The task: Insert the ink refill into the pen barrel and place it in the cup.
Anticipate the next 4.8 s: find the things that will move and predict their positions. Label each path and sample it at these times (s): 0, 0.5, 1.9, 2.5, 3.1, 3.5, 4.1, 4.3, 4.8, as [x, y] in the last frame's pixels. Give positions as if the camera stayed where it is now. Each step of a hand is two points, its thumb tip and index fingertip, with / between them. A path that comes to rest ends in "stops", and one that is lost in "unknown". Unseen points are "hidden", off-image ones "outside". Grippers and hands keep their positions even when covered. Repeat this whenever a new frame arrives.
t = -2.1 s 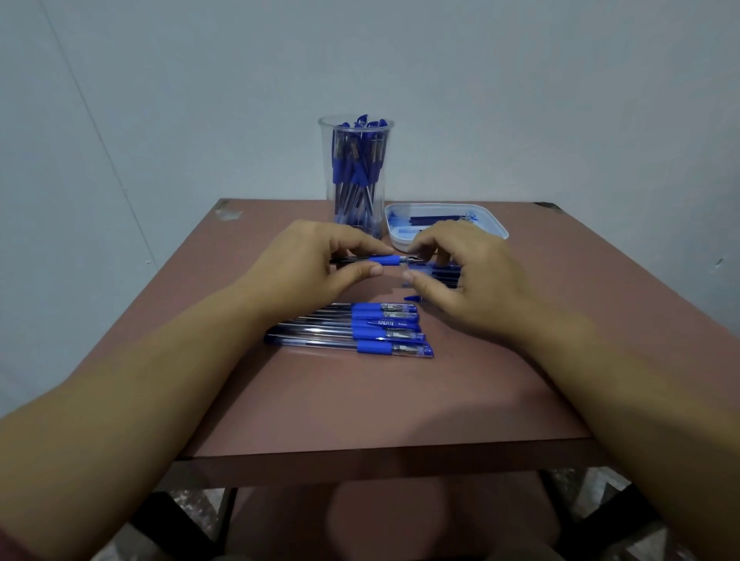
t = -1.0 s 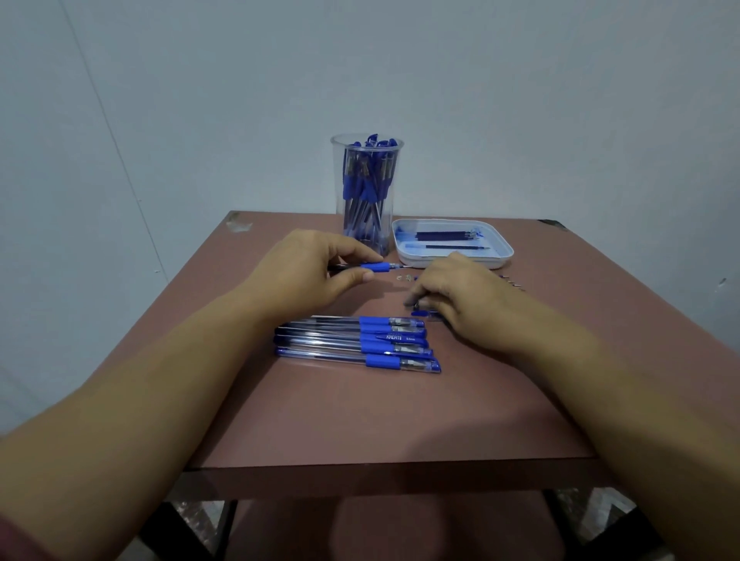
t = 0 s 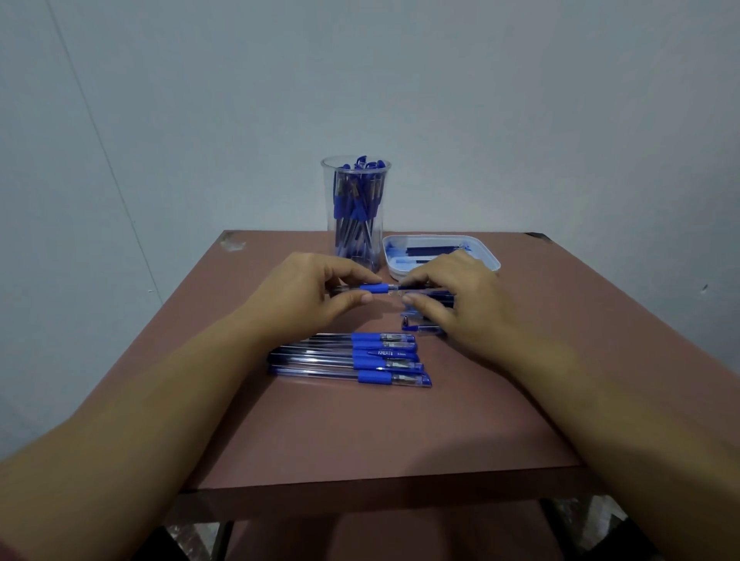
clear pen barrel with blue grip: [353, 288] [350, 288] [340, 282] [335, 282] [335, 277] [337, 276] [335, 283] [334, 281] [345, 290]
blue ink refill: [434, 259] [434, 259] [434, 259] [440, 257] [427, 266] [422, 272] [420, 281] [416, 281] [412, 286]
left hand: [370, 297]/[383, 278] [370, 296]/[383, 277] [355, 290]/[365, 273] [350, 289]/[362, 273] [351, 284]/[360, 268] [354, 283]/[364, 267] [351, 290]/[364, 273] [350, 287]/[361, 271] [363, 298]/[373, 282]
right hand: [405, 294]/[402, 283] [419, 289]/[416, 287] [441, 255]/[434, 253] [437, 253]/[439, 255] [441, 276]/[428, 270] [434, 282]/[423, 276] [434, 285]/[421, 282] [431, 287]/[418, 285] [423, 290]/[409, 286]

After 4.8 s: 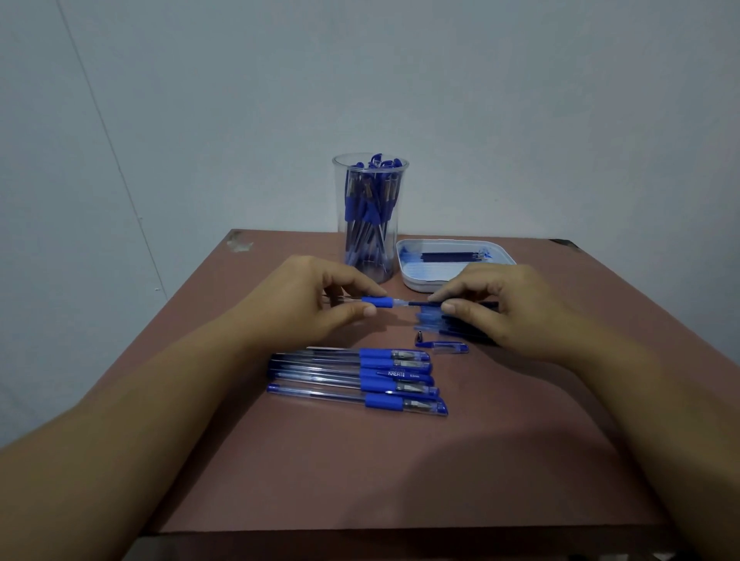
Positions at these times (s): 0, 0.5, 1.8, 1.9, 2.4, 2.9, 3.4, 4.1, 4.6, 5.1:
clear pen barrel with blue grip: [354, 301] [352, 293] [349, 286] [350, 286] [360, 293] [361, 293] [360, 292] [361, 293] [363, 295] [355, 292]
small metal pen tip cone: [420, 337] [420, 337] [434, 280] [431, 277] [413, 293] [407, 295] [408, 292] [410, 294] [410, 296] [404, 291]
blue ink refill: [430, 303] [421, 294] [397, 284] [398, 285] hidden hidden hidden hidden hidden hidden
left hand: [374, 310]/[386, 292] [373, 302]/[388, 284] [367, 292]/[381, 273] [368, 292]/[382, 273] [379, 300]/[394, 282] [381, 302]/[396, 283] [381, 301]/[396, 281] [381, 300]/[395, 282] [381, 305]/[398, 285] [377, 300]/[391, 283]
right hand: [440, 303]/[426, 300] [431, 305]/[414, 284] [433, 280]/[430, 285] [436, 275]/[432, 275] [410, 302]/[411, 293] [410, 295]/[406, 294] [408, 306]/[403, 282] [408, 299]/[406, 289] [405, 300]/[406, 296] [435, 350]/[431, 343]

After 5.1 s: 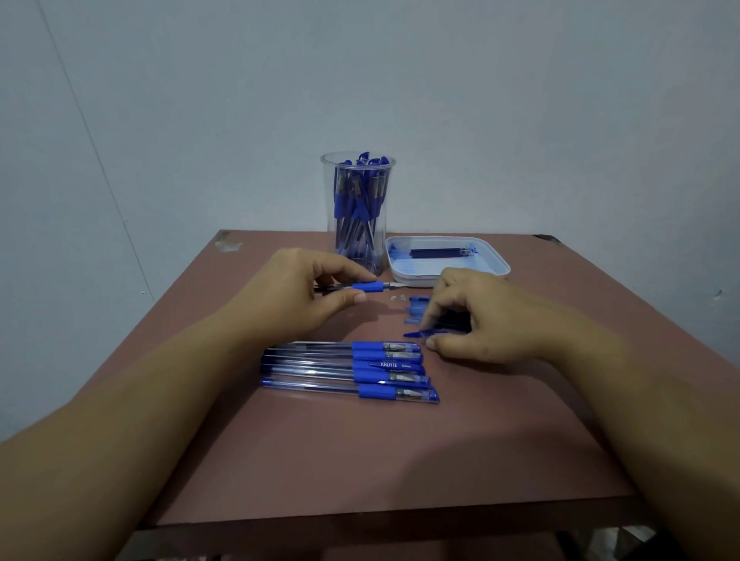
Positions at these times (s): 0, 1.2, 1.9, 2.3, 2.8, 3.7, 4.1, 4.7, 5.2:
clear pen barrel with blue grip: [346, 287] [363, 293] [424, 146] [395, 138] [365, 209] hidden hidden hidden hidden
clear pen barrel with blue grip: [346, 345] [346, 345] [346, 345] [346, 345] [346, 345] [346, 345] [366, 332] [370, 281] [375, 291]
clear pen cap with blue clip: [428, 334] [416, 291] [488, 127] [432, 103] [380, 160] hidden hidden hidden hidden
clear pen cap with blue clip: [402, 347] [402, 347] [402, 347] [402, 347] [402, 347] [402, 344] [413, 324] [417, 274] [420, 281]
left hand: [368, 295]/[381, 277] [378, 297]/[389, 279] [343, 232]/[324, 154] [349, 230]/[340, 157] [347, 229]/[339, 156] [407, 378]/[384, 306] [408, 370]/[387, 302] [384, 286]/[392, 271] [385, 292]/[404, 273]
right hand: [425, 341]/[422, 335] [401, 293]/[396, 286] [473, 130]/[506, 119] [423, 113]/[443, 94] [370, 165]/[367, 155] [399, 337]/[395, 339] [404, 328]/[404, 320] [419, 282]/[413, 268] [422, 282]/[415, 278]

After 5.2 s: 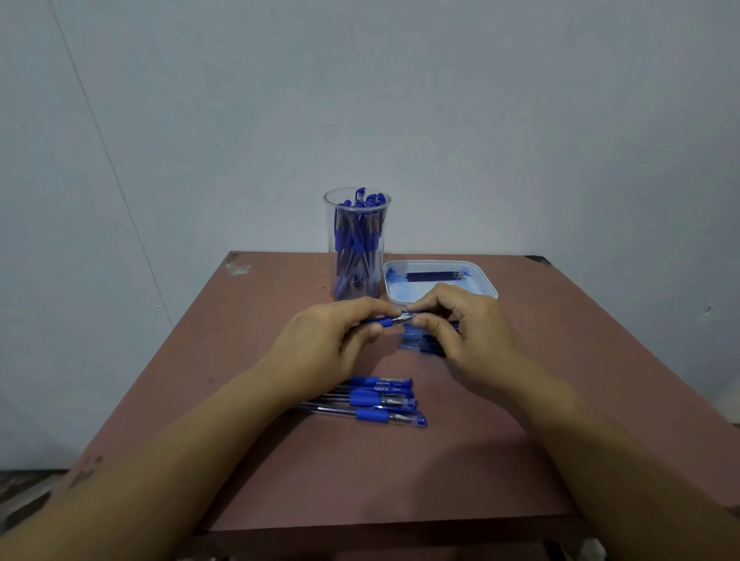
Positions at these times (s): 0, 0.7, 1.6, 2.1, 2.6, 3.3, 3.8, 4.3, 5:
clear pen barrel with blue grip: [370, 324] [345, 318] [350, 330] [351, 331] [349, 331] [338, 324] [335, 326] [340, 328] [346, 332]
clear pen cap with blue clip: [410, 316] [399, 362] [402, 367] stops
small metal pen tip cone: [401, 318] [387, 313] [396, 328] [392, 329] [395, 329] [410, 324] [402, 355] stops
blue ink refill: hidden hidden hidden hidden hidden [381, 319] [379, 322] [399, 324] [419, 330]
left hand: [379, 325]/[396, 307] [369, 324]/[375, 299] [375, 337]/[381, 315] [376, 338]/[381, 317] [376, 338]/[382, 317] [360, 329]/[365, 311] [357, 332]/[364, 314] [364, 337]/[370, 318] [368, 341]/[377, 323]
right hand: [412, 315]/[406, 313] [403, 367]/[402, 358] [394, 336]/[392, 322] [393, 330]/[388, 319] [388, 342]/[388, 316] [414, 326]/[404, 319] [411, 330]/[394, 327] [417, 319]/[418, 316] [401, 335]/[398, 330]

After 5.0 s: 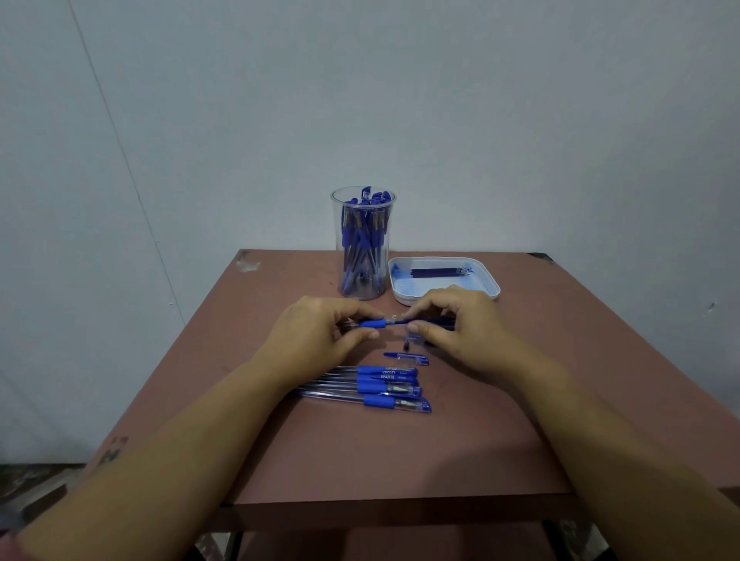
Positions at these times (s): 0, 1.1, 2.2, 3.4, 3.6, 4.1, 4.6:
clear pen barrel with blue grip: [354, 324] [342, 318] [339, 315] [352, 319] [352, 323] [353, 326] [349, 320]
blue ink refill: [423, 322] [451, 317] hidden hidden hidden hidden hidden
blue ink refill: hidden hidden [428, 281] [426, 318] [424, 324] [412, 327] [408, 316]
left hand: [374, 333]/[383, 316] [363, 325]/[368, 309] [359, 320]/[367, 303] [374, 328]/[379, 310] [373, 333]/[382, 315] [375, 336]/[382, 319] [372, 328]/[378, 312]
right hand: [406, 326]/[404, 321] [444, 314]/[440, 311] [428, 280]/[427, 282] [424, 330]/[419, 320] [424, 331]/[418, 323] [409, 337]/[392, 316] [422, 321]/[414, 309]

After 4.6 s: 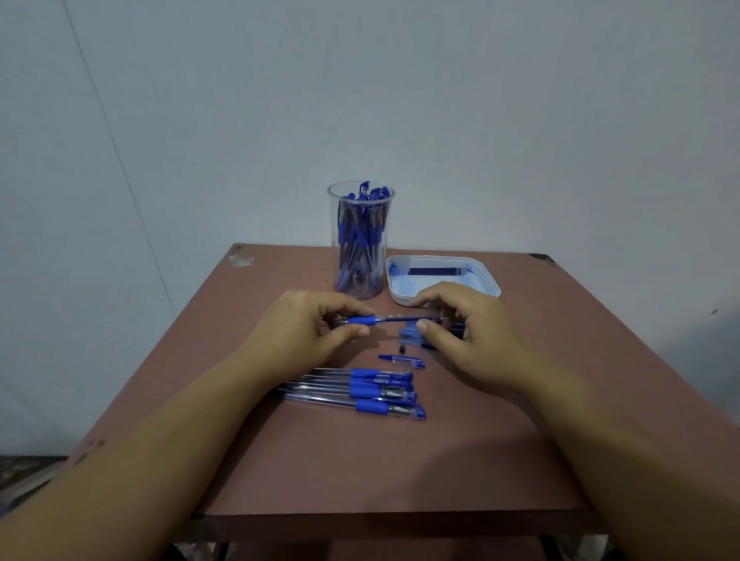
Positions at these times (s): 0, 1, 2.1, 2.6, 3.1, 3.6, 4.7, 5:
clear pen cap with blue clip: [402, 361] [402, 361] [402, 361] [402, 361] [402, 361] [402, 361] [409, 309] [418, 302]
small metal pen tip cone: [402, 348] [401, 346] [392, 322] [394, 323] [395, 323] [393, 320] [389, 319] [388, 314]
blue ink refill: [405, 318] [385, 315] hidden hidden hidden hidden hidden hidden
right hand: [419, 323]/[410, 310] [397, 350]/[389, 343] [393, 326]/[389, 319] [392, 332]/[386, 313] [391, 330]/[388, 312] [391, 325]/[390, 316] [421, 317]/[416, 309] [427, 310]/[424, 300]

